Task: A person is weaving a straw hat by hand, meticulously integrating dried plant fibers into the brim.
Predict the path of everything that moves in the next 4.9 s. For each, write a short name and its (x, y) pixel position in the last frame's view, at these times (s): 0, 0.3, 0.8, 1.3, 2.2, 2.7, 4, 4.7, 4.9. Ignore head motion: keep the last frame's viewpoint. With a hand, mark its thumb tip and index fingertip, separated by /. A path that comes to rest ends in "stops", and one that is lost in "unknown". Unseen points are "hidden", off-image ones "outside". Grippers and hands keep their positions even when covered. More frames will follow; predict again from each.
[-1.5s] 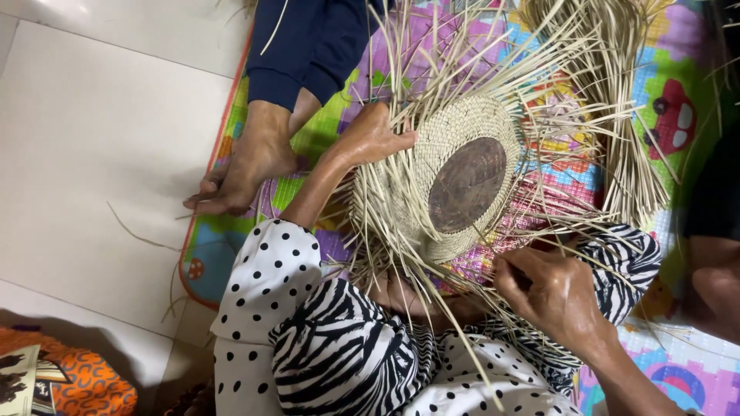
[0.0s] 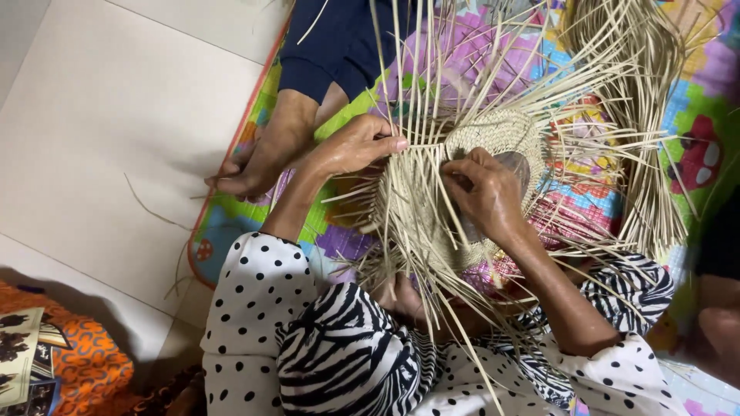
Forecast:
left hand: (401, 143)/(392, 152) (402, 146)/(397, 151) (397, 155)/(406, 156) (402, 152)/(415, 146) (392, 152)/(398, 123) (401, 148)/(403, 140) (418, 143)/(409, 138) (421, 147)/(418, 153) (424, 142)/(415, 138)
right hand: (449, 180)/(448, 172) (435, 177)/(448, 159) (426, 159)/(421, 153) (418, 154)/(416, 148) (413, 156)/(406, 148) (410, 165)/(409, 159) (416, 136)/(425, 130) (427, 134)/(423, 130) (426, 141)/(432, 126)

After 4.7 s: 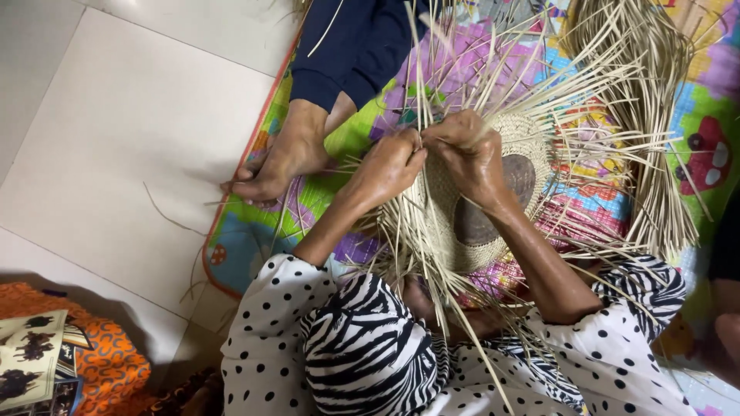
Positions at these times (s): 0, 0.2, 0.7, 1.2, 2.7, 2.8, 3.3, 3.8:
left hand: (423, 151)/(420, 158) (426, 147)/(417, 144) (423, 156)/(420, 161) (434, 140)/(426, 148) (440, 151)/(419, 162) (442, 151)/(421, 158) (440, 146)/(423, 153) (445, 149)/(432, 147)
right hand: (429, 139)/(425, 135) (428, 145)/(434, 131) (436, 145)/(440, 146) (440, 151)/(443, 140) (455, 120)/(456, 114) (470, 101)/(474, 97) (456, 160)/(453, 149) (428, 185)/(425, 181)

